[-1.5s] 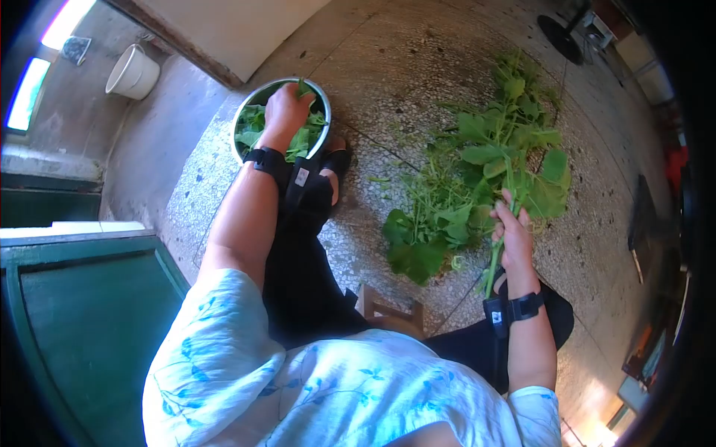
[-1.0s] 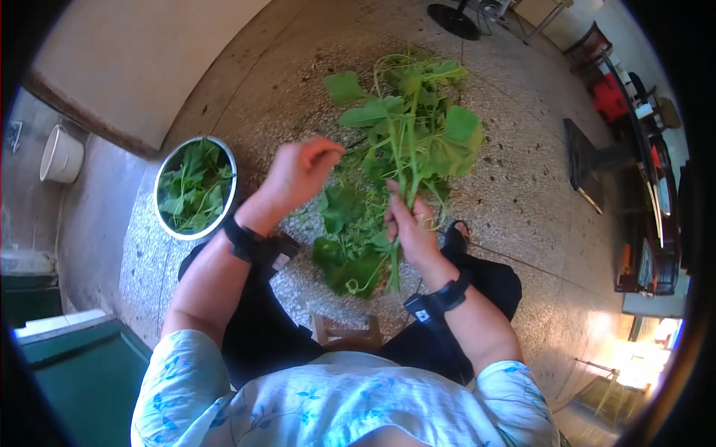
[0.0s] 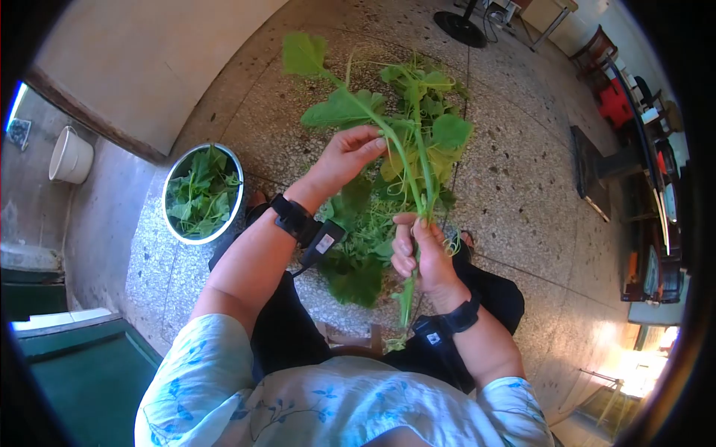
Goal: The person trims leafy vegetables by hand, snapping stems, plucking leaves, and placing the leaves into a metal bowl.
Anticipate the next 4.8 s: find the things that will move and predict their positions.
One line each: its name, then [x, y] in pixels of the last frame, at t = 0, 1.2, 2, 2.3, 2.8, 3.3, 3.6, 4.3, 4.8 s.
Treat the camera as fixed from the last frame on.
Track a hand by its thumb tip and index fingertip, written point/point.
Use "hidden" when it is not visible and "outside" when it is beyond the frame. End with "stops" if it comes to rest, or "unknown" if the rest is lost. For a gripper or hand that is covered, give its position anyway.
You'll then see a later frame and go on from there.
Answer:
branched leafy vine: [416, 173] [420, 192] [375, 153] [346, 207] [385, 172] [386, 168] [385, 170] [418, 168] [438, 151]
large green leaf with stalk: [444, 148] [491, 188] [443, 131] [370, 142] [426, 136] [420, 140] [418, 130] [456, 143] [513, 141]
left hand: [383, 142]/[393, 133] [363, 155]/[358, 153] [397, 203]/[401, 200] [300, 69]/[311, 70] [359, 149]/[366, 157] [365, 148]/[376, 153] [373, 155]/[374, 166] [295, 119]/[302, 117] [391, 183]/[393, 178]
right hand: [422, 220]/[398, 219] [395, 214]/[400, 215] [383, 222]/[390, 209] [368, 237]/[373, 222] [384, 224]/[382, 214] [383, 226]/[378, 221] [386, 221]/[380, 216] [414, 206]/[406, 200] [428, 198]/[428, 186]

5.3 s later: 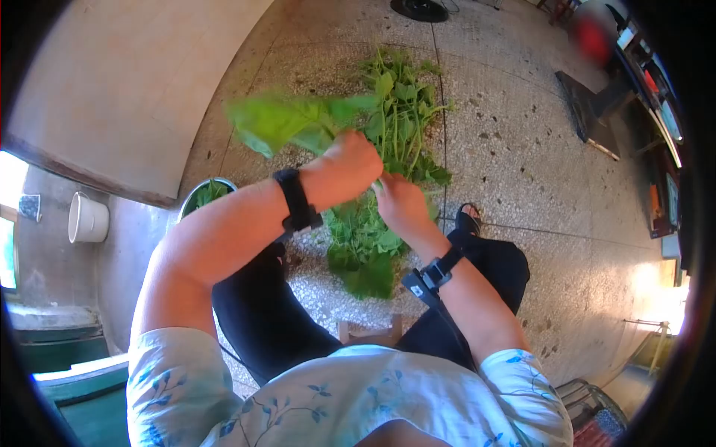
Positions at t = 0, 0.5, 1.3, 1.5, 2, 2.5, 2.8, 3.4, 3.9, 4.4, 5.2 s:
branched leafy vine: [352, 129] [397, 117] [483, 129] [498, 119] [479, 136] stops
large green leaf with stalk: [280, 123] [331, 188] [325, 231] [304, 205] [325, 179] [369, 179] [359, 190] [314, 184] [359, 207] [345, 183] [360, 169]
left hand: [356, 173]/[356, 171] [311, 103]/[316, 102] [346, 211]/[351, 196] [354, 204]/[353, 187] [362, 197]/[364, 192] [355, 194]/[359, 183] [311, 153]/[316, 146] [297, 151]/[298, 144] [358, 185]/[362, 173] [306, 146]/[313, 136] [365, 184]/[365, 176]
right hand: [377, 190]/[378, 176] [400, 146]/[403, 149] [464, 155]/[463, 163] [480, 148]/[484, 148] [378, 193]/[377, 201] [373, 186]/[369, 194] [398, 166]/[394, 169] [424, 156]/[420, 151] [376, 167]/[371, 179] [425, 152]/[421, 153] [376, 172]/[372, 183]

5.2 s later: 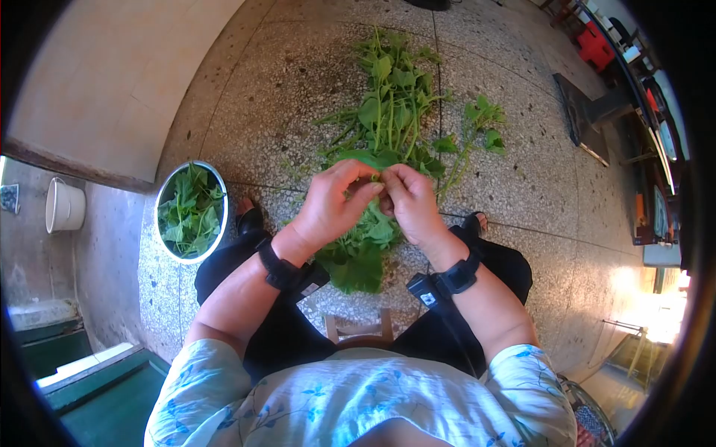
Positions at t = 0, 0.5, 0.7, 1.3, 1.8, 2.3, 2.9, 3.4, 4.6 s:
large green leaf with stalk: [367, 165] [345, 165] [342, 205] [326, 220] [187, 210] hidden hidden hidden hidden
long curved leafy vine: hidden hidden hidden hidden hidden [390, 118] [399, 108] [433, 84] [440, 117]
broad lobed green leaf: hidden hidden hidden hidden hidden hidden hidden [395, 71] [386, 111]
left hand: [373, 184]/[373, 175] [315, 148]/[325, 143] [327, 158]/[335, 154] [320, 221]/[316, 213] [191, 194]/[184, 197] [352, 99]/[352, 101] [389, 130]/[388, 133] [400, 193]/[399, 181] [379, 179]/[390, 182]
right hand: [385, 171]/[379, 182] [398, 181]/[402, 169] [365, 195]/[360, 180] [329, 201]/[330, 202] [351, 245]/[353, 227] [480, 176]/[472, 164] [504, 193]/[500, 183] [412, 172]/[409, 160] [439, 148]/[427, 146]

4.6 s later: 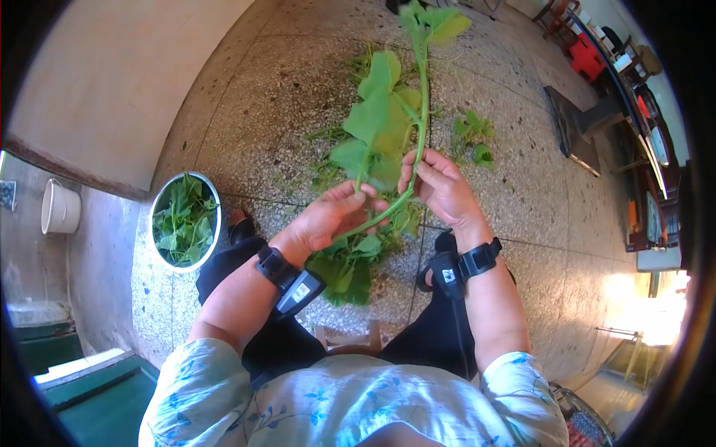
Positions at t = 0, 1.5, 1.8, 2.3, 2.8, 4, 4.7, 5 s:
long curved leafy vine: [422, 134] [429, 157] [385, 130] [334, 132] [328, 136] [376, 131] [417, 122] [357, 133]
broad lobed green leaf: [371, 129] [327, 240] [327, 240] hidden hidden hidden hidden hidden
medium green leaf with stalk: hidden [409, 111] [363, 83] [265, 182] [333, 202] [357, 200] [347, 158] [323, 221]
left hand: [364, 194]/[375, 196] [292, 228]/[286, 218] [329, 151]/[332, 132] [344, 163]/[341, 157] [312, 141]/[315, 137] [346, 185]/[347, 179] [284, 142]/[289, 137] [338, 179]/[341, 170]
right hand: [422, 163]/[410, 162] [425, 167]/[416, 166] [390, 182]/[380, 183] [368, 193]/[360, 195] [360, 188]/[354, 188] [369, 176]/[368, 180] [403, 160]/[402, 160] [364, 176]/[363, 182]

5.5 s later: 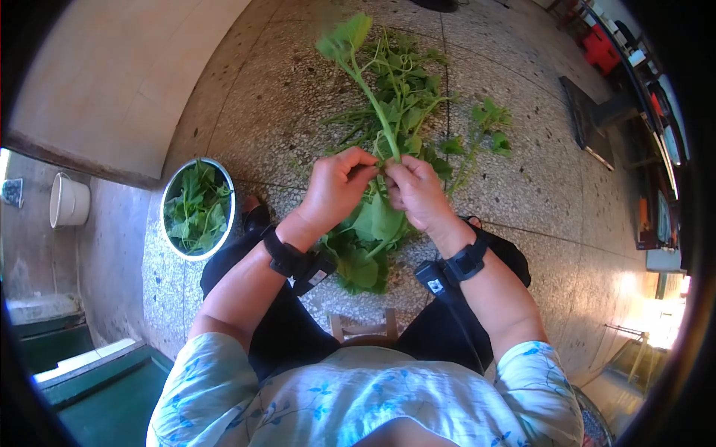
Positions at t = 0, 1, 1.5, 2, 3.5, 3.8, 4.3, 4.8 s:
long curved leafy vine: [383, 120] [369, 121] [364, 111] [325, 139] [352, 132] [358, 126] [458, 112] [452, 118]
medium green leaf with stalk: [378, 215] [377, 199] [368, 212] [345, 223] hidden hidden hidden hidden
left hand: [370, 170]/[369, 165] [363, 147]/[360, 147] [359, 196]/[360, 192] [309, 180]/[307, 180] [342, 153]/[346, 167] [300, 125]/[300, 130] [223, 117]/[228, 124] [409, 195]/[410, 183]
right hand: [388, 160]/[388, 175] [382, 177]/[382, 166] [378, 162]/[374, 164] [359, 186]/[358, 188] [393, 178]/[394, 183] [402, 173]/[406, 174] [463, 151]/[451, 163] [455, 137]/[437, 140]

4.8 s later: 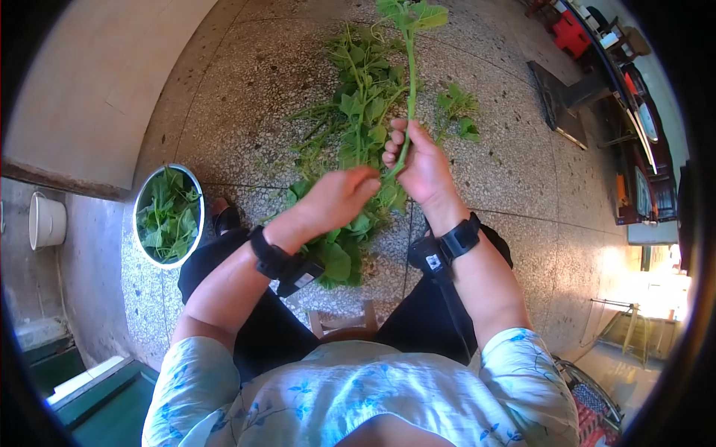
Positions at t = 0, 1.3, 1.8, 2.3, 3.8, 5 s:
long curved leafy vine: [412, 103] [408, 96] [381, 97] [364, 138] [355, 133] [364, 177]
left hand: [371, 183]/[372, 171] [390, 180]/[392, 194] [365, 181]/[360, 189] [340, 189]/[347, 181] [354, 159]/[361, 152] [196, 117]/[193, 116]
right hand: [415, 122]/[398, 126] [397, 137]/[384, 151] [381, 150]/[378, 163] [367, 158]/[366, 176] [366, 160]/[356, 168] [388, 140]/[375, 147]

